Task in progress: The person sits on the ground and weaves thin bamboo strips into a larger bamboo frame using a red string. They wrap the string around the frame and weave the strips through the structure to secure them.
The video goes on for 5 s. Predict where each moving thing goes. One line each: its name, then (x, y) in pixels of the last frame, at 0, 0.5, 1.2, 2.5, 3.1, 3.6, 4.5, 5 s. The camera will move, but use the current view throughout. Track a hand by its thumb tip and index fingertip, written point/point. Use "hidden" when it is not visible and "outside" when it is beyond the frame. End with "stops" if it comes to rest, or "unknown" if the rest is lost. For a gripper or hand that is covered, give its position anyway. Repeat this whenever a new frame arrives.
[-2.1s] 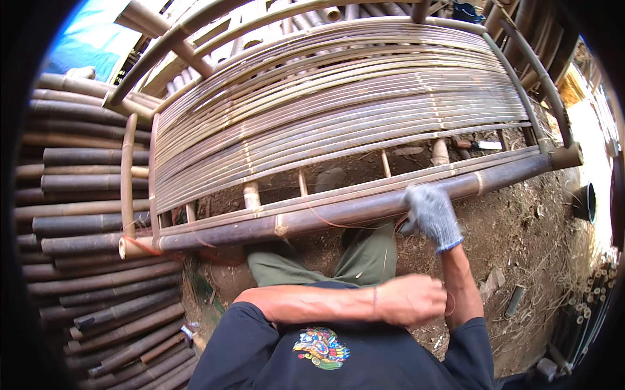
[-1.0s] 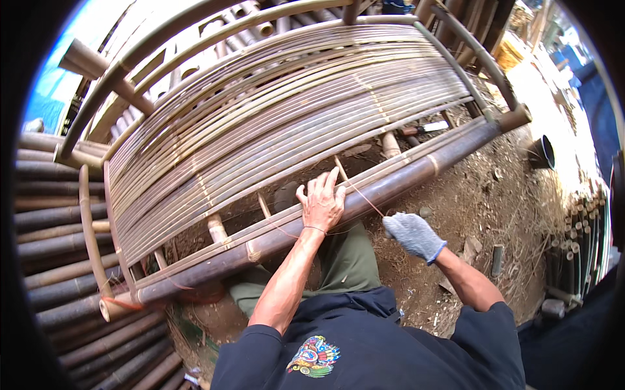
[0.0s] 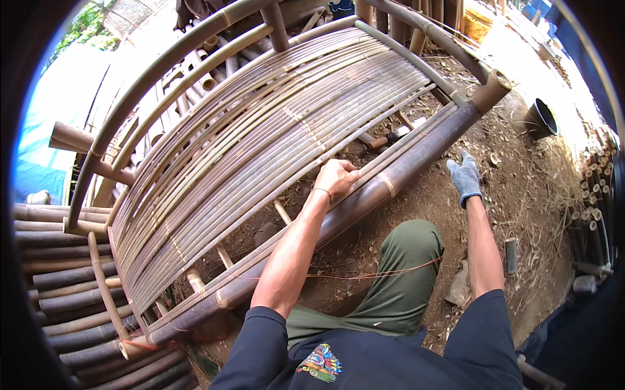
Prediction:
thin bamboo strip: (269, 197) (269, 197) (269, 197) (269, 197) (269, 197) (269, 197) (269, 197) (318, 175)
red string: hidden (432, 145) (513, 128) (480, 161) (422, 139) (454, 87) (436, 146) hidden
left hand: (359, 174)/(352, 173) (297, 172)/(297, 176) (464, 136)/(461, 118) (405, 139)/(400, 153) (409, 144)/(403, 149) (410, 143)/(406, 150) (362, 163)/(361, 149) (271, 205)/(274, 198)
right hand: (448, 164)/(463, 152) (456, 160)/(449, 161) (576, 117)/(571, 109) (580, 182)/(576, 183) (422, 149)/(431, 140) (471, 57)/(462, 69) (465, 167)/(463, 162) (412, 99)/(415, 103)

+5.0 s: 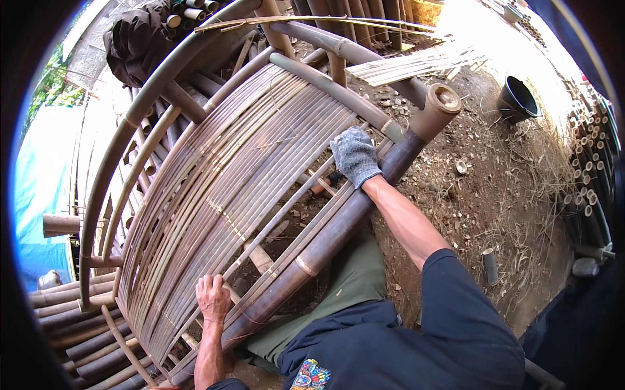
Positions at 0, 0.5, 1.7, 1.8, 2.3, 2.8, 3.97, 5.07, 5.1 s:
thin bamboo strip: (270, 226) (270, 245) (259, 282) stops
red string: hidden hidden (366, 152) (335, 179) (324, 186) (403, 180) (347, 168) hidden hidden
left hand: (219, 286)/(220, 282) (219, 299)/(210, 309) (305, 177)/(308, 172) (313, 195)/(318, 192) (319, 191)/(318, 194) (318, 187)/(318, 195) (332, 194)/(334, 200) (253, 297)/(258, 287) (244, 305)/(249, 297)
right hand: (334, 145)/(340, 147) (351, 150)/(356, 152) (455, 112)/(453, 101) (390, 126)/(392, 127) (335, 167)/(332, 157) (511, 164)/(504, 175) (354, 111)/(364, 133) (477, 209)/(484, 201) (484, 216)/(494, 205)

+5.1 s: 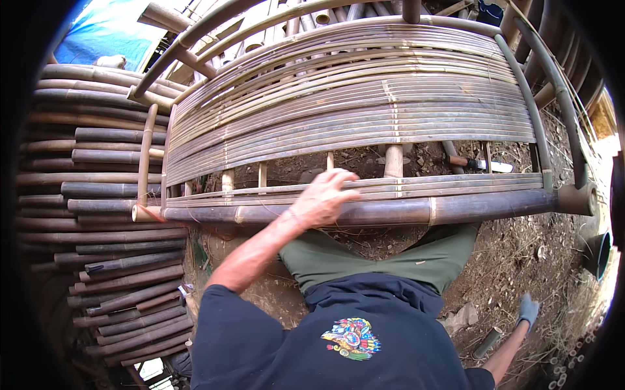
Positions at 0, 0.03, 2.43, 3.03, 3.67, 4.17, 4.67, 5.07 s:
red string: (356, 210) (351, 212) (426, 260) (308, 216) (307, 216) (340, 223) (356, 212) (356, 212)
red string: hidden hidden (241, 221) (241, 221) (241, 221) (241, 221) (280, 231) (284, 250)
left hand: (346, 202)/(360, 197) (326, 203)/(339, 199) (410, 269)/(402, 265) (284, 181)/(282, 162) (319, 192)/(321, 196) (291, 208)/(298, 198) (326, 250)/(330, 232) (314, 245)/(312, 242)

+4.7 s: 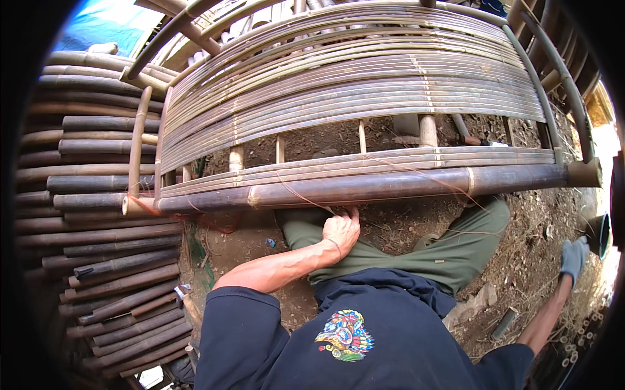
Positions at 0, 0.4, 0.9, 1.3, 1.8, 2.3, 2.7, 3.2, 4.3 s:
red string: (312, 202) (353, 204) (258, 148) (279, 153) (250, 157) (223, 240) (258, 271) (266, 151) (284, 202)
left hand: (357, 227)/(362, 208) (369, 209)/(366, 206) (255, 153)/(262, 152) (293, 156)/(292, 156) (276, 160)/(277, 151) (328, 303)/(312, 296) (335, 349)/(335, 334) (282, 165)/(280, 169) (218, 172)/(198, 171)
right hand: (571, 246)/(580, 244) (399, 264)/(398, 225) (397, 121)/(399, 125) (310, 157)/(313, 153) (278, 189)/(281, 183) (430, 200)/(397, 214) (278, 150)/(280, 155) (292, 127)/(305, 127) (334, 223)/(332, 224)

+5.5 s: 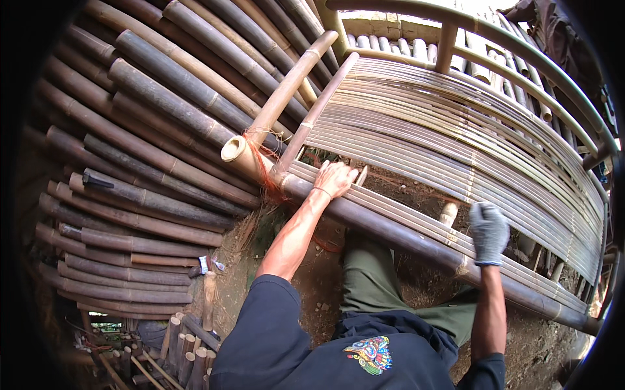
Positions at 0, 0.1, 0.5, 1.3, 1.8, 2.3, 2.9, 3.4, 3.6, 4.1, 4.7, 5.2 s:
thin bamboo strip: (510, 223) (510, 223) (510, 223) (510, 223) (510, 223) (510, 223) (516, 234) (502, 248) (498, 251) (504, 251) (508, 248) (508, 248)
red string: (410, 190) (391, 196) (364, 191) (394, 197) (302, 212) (306, 212) hidden hidden hidden hidden (355, 203) (374, 182)
left hand: (355, 172)/(347, 178) (346, 179)/(337, 190) (354, 185)/(355, 184) (404, 315)/(412, 285) (269, 194)/(262, 209) (273, 179)/(274, 192) (326, 155)/(324, 153) (328, 166)/(325, 170) (329, 168)/(322, 173) (331, 168)/(323, 175) (359, 194)/(357, 196) (349, 167)/(345, 173)
right hand: (477, 206)/(479, 209) (432, 204)/(435, 209) (368, 195)/(366, 197) (415, 218)/(408, 210) (306, 204)/(318, 196) (344, 213)/(346, 190) (505, 226)/(507, 230) (509, 250)/(511, 245) (493, 246)/(501, 247) (497, 243)/(498, 248) (446, 231)/(478, 189) (456, 189)/(456, 193)

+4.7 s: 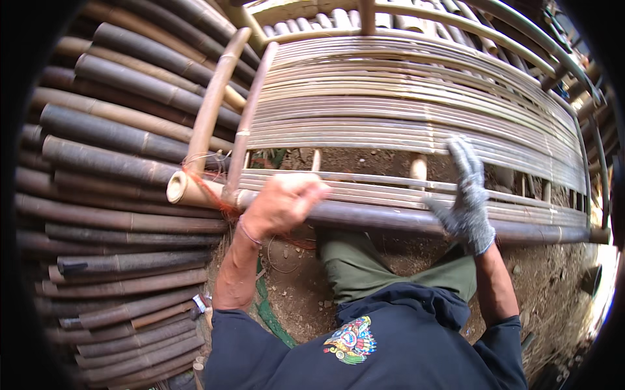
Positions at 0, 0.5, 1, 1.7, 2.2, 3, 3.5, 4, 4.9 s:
red string: hidden hidden hidden hidden hidden hidden hidden (485, 220) (520, 240)
red string: (317, 195) (323, 166) (318, 162) (354, 231) (320, 184) (314, 197) (293, 198) (345, 209) (361, 199)
left hand: (317, 190)/(316, 191) (299, 160)/(298, 167) (313, 171)/(310, 171) (307, 163)/(311, 163) (312, 174)/(315, 167) (315, 176)/(315, 183) (311, 179)/(312, 182) (383, 269)/(389, 256) (479, 184)/(476, 184)
right hand: (423, 199)/(445, 145) (419, 149)/(421, 152) (334, 173)/(333, 174) (438, 331)/(441, 320) (327, 198)/(341, 189) (326, 135)/(327, 137) (345, 243)/(334, 223) (430, 256)/(419, 260) (532, 271)/(530, 273)

